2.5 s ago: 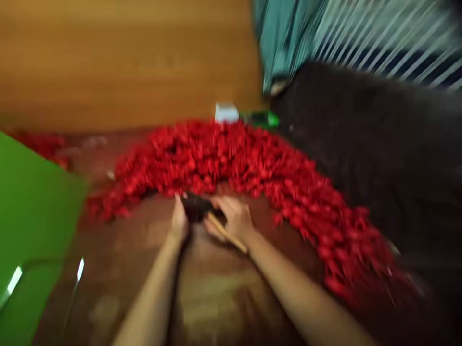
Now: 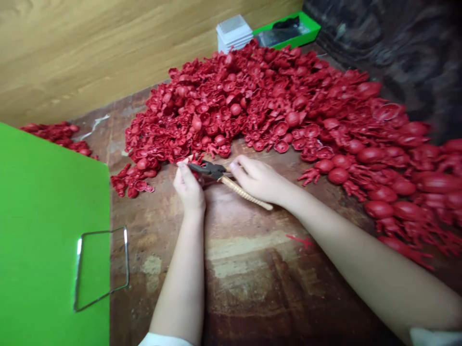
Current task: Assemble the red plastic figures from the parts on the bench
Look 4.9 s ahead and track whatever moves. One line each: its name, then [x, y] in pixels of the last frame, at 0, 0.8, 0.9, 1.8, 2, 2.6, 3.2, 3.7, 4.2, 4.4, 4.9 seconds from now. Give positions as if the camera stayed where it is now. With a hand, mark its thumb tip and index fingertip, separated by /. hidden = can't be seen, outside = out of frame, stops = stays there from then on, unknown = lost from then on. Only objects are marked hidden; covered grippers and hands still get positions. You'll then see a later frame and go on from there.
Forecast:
pliers with tan handles: [225, 179] [251, 182] [249, 193] [259, 185] [275, 173] [244, 167] [231, 164] [230, 172] [241, 183] stops
red plastic figure: [193, 163] [186, 339] outside hidden hidden hidden hidden hidden hidden hidden hidden
red plastic figure: hidden hidden hidden hidden hidden [191, 169] [183, 171] [182, 171] [188, 173] [182, 175] [181, 177]
left hand: [178, 160]/[194, 163] outside/[195, 341] outside [223, 332]/[216, 317] [181, 189]/[172, 177] [194, 173]/[189, 175] [189, 169]/[172, 165] [189, 170]/[179, 165] [175, 166]/[180, 161] [162, 166]/[178, 161] [161, 165]/[182, 160]
right hand: [231, 164]/[229, 171] [240, 169]/[245, 165] [238, 175]/[244, 168] [246, 170]/[246, 170] [247, 161]/[245, 165] [241, 160]/[244, 155] [249, 156]/[245, 154] [245, 163]/[245, 161] [228, 143]/[230, 138] [208, 142]/[208, 131] [214, 136]/[208, 132]

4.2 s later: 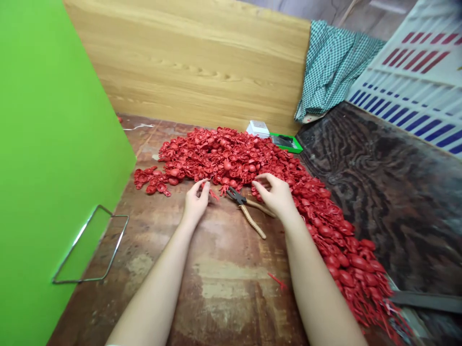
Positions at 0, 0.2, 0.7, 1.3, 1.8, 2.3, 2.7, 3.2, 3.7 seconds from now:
red plastic figure half: hidden hidden hidden [234, 175] [216, 186] [217, 186] [217, 186] hidden hidden
right hand: [251, 184]/[251, 182] [235, 178]/[236, 172] [239, 176]/[235, 172] [241, 165]/[234, 169] [216, 181]/[214, 176] [218, 181]/[215, 178] [218, 181]/[215, 178] [216, 182]/[216, 181] [215, 184]/[214, 184]

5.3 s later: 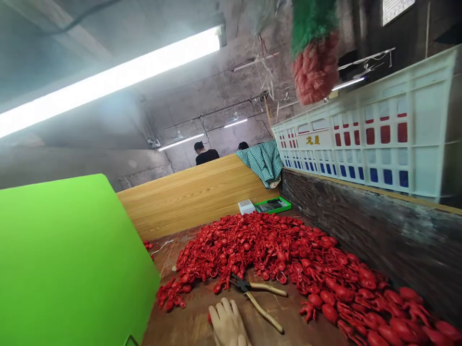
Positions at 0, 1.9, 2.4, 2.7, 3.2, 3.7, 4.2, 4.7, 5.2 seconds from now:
red plastic figure: [211, 318] [222, 317] [225, 304] [226, 296] [228, 288] [232, 292] [234, 294] [234, 294] [233, 299]
right hand: [207, 322]/[209, 307] [223, 316]/[220, 319] unknown

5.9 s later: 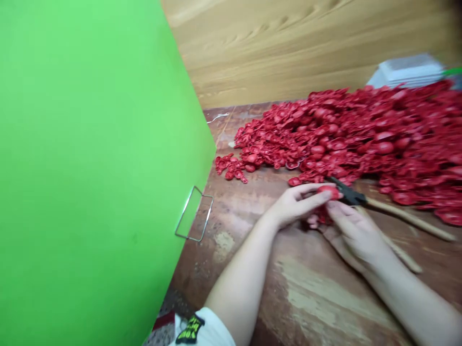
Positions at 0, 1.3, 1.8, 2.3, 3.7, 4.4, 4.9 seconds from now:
red plastic figure: [327, 199] [336, 194] [335, 193] [338, 201] [365, 229] [358, 217] [373, 226]
left hand: [336, 197]/[339, 188] [343, 188]/[346, 183] [342, 190]/[343, 184] unknown
right hand: [325, 205]/[310, 202] [322, 194]/[318, 189] [325, 195]/[323, 188] [352, 192]/[323, 197] [373, 179]/[372, 223] [391, 175]/[370, 209] [379, 179]/[362, 219]

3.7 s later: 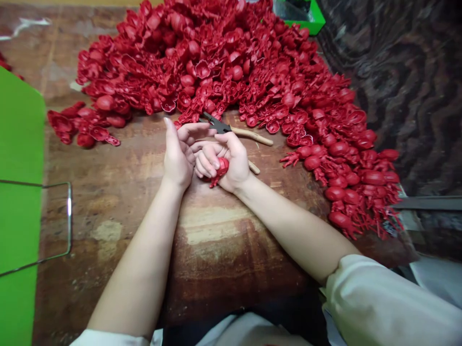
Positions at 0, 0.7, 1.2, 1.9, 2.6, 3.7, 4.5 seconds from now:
pliers with tan handles: [232, 133] [232, 133] [232, 133] [224, 137] [225, 147] [210, 153] [201, 150]
red plastic figure: [220, 170] [217, 161] [221, 166] [184, 130] [152, 129] [171, 126] [167, 128]
left hand: [160, 112]/[207, 127] [194, 122]/[218, 134] unknown
right hand: [217, 120]/[222, 163] [228, 113]/[222, 150] [215, 119]/[216, 162] [228, 125]/[221, 117] [225, 143]/[227, 138] [206, 151]/[219, 156] [202, 168]/[208, 152]

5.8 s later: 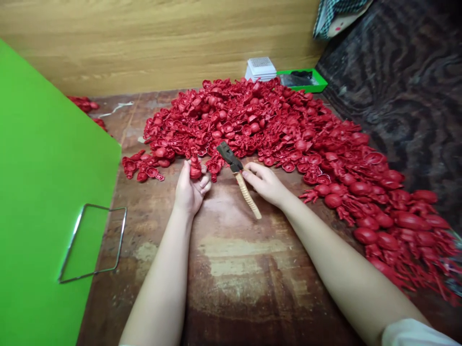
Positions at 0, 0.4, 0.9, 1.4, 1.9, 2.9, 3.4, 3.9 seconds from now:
pliers with tan handles: [239, 173] [242, 180] [235, 184] [232, 184] [231, 183] [240, 186] [242, 192] [242, 192]
red plastic figure: [196, 169] [200, 169] [211, 170] [212, 170] [211, 169] [200, 166] [219, 171] [237, 166]
left hand: [189, 155]/[198, 163] [196, 159]/[203, 161] [208, 167]/[216, 161] [205, 165]/[214, 162] [205, 163]/[214, 162] [205, 169]/[195, 158] [225, 180]/[212, 168] [245, 190]/[219, 167]
right hand: [237, 177]/[242, 180] [227, 192]/[247, 182] [230, 191]/[244, 183] [227, 196]/[237, 184] [230, 188]/[234, 181] [247, 174]/[248, 183] [240, 172]/[242, 175] [241, 173]/[227, 166]

